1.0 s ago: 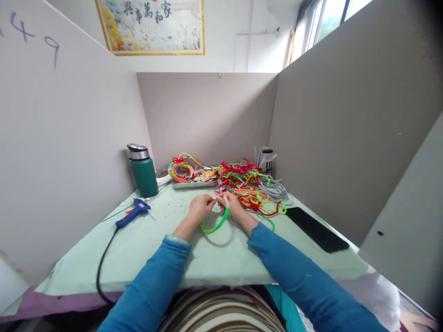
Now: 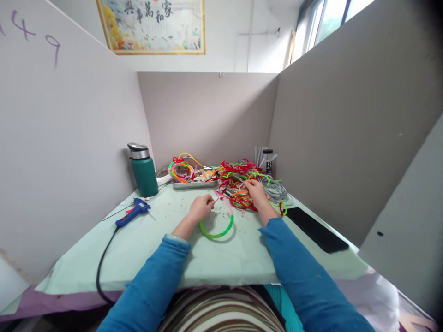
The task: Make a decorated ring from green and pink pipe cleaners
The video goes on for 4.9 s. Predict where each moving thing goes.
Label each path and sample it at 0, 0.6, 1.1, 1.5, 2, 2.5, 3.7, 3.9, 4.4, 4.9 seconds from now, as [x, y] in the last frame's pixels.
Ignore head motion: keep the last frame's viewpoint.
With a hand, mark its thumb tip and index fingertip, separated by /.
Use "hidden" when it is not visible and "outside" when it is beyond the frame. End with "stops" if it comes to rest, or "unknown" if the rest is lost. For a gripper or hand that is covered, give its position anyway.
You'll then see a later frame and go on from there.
right hand: [244, 182]/[243, 185] [240, 197]/[237, 198] [240, 204]/[239, 206] [238, 200]/[237, 203] [238, 187]/[236, 188] [221, 197]/[223, 198] [233, 179]/[228, 181] [245, 171]/[238, 169] [239, 175]/[233, 177] [229, 182]/[225, 182]

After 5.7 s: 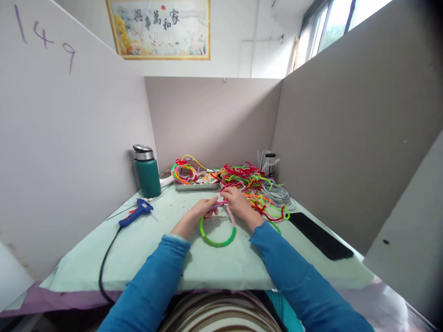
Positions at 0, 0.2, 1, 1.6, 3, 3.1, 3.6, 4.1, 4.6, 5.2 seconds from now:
pink pipe cleaner: [221, 198] [223, 199] [219, 193] [221, 193] [219, 194] [219, 194] [215, 192] [218, 191] stops
right hand: [226, 200]/[219, 197] [225, 201]/[219, 199] [218, 199]/[220, 204] [227, 193]/[227, 200] [217, 200]/[222, 205] [217, 200]/[222, 205] [218, 198]/[220, 204] [221, 196]/[223, 201] stops

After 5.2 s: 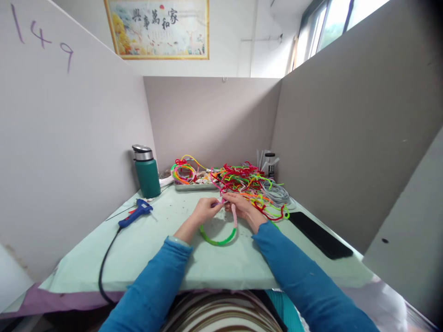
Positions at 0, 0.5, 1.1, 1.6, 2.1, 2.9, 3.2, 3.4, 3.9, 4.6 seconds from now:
green and pink pipe cleaner ring: [219, 229] [219, 228] [219, 226] [219, 223] [218, 220] stops
left hand: [224, 204]/[220, 210] [221, 204]/[218, 209] [220, 203]/[222, 201] [219, 200]/[221, 199] [217, 197]/[217, 198] [219, 199]/[216, 201] [219, 198]/[216, 201] [219, 198]/[215, 202] [218, 202]/[216, 204] [221, 203]/[219, 205]

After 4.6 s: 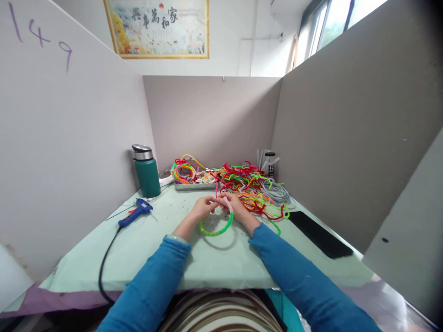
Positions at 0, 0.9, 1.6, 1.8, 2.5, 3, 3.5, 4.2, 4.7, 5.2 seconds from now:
green and pink pipe cleaner ring: [217, 219] [217, 219] [217, 221] [217, 220] [216, 221] [215, 222] [216, 221] [215, 222] [215, 226] [216, 231]

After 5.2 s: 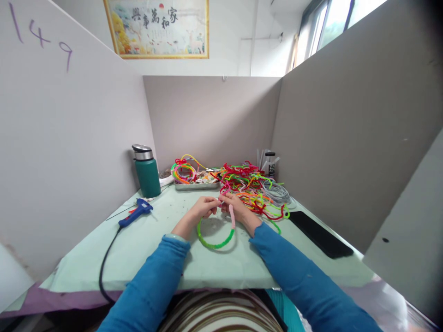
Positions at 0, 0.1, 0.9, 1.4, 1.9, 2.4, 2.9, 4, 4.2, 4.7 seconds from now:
green and pink pipe cleaner ring: [216, 231] [216, 231] [217, 222] [215, 220] stops
pink pipe cleaner: [221, 197] [222, 196] [229, 196] [228, 196] [224, 193] [222, 191] [220, 191] [214, 190] stops
left hand: [222, 202]/[219, 207] [222, 201]/[219, 207] [218, 196]/[216, 197] [216, 197]/[214, 201] [216, 199]/[215, 203] [219, 200]/[217, 205] [221, 201]/[217, 207] [221, 205]/[221, 208] [221, 205]/[220, 209] [220, 203]/[217, 210]

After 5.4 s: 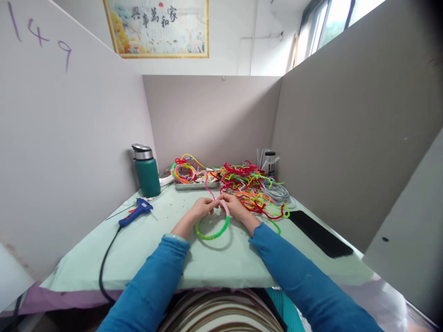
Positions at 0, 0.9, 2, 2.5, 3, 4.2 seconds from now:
pink pipe cleaner: [209, 190] [210, 189] [207, 191] [208, 190] [210, 190] [221, 193]

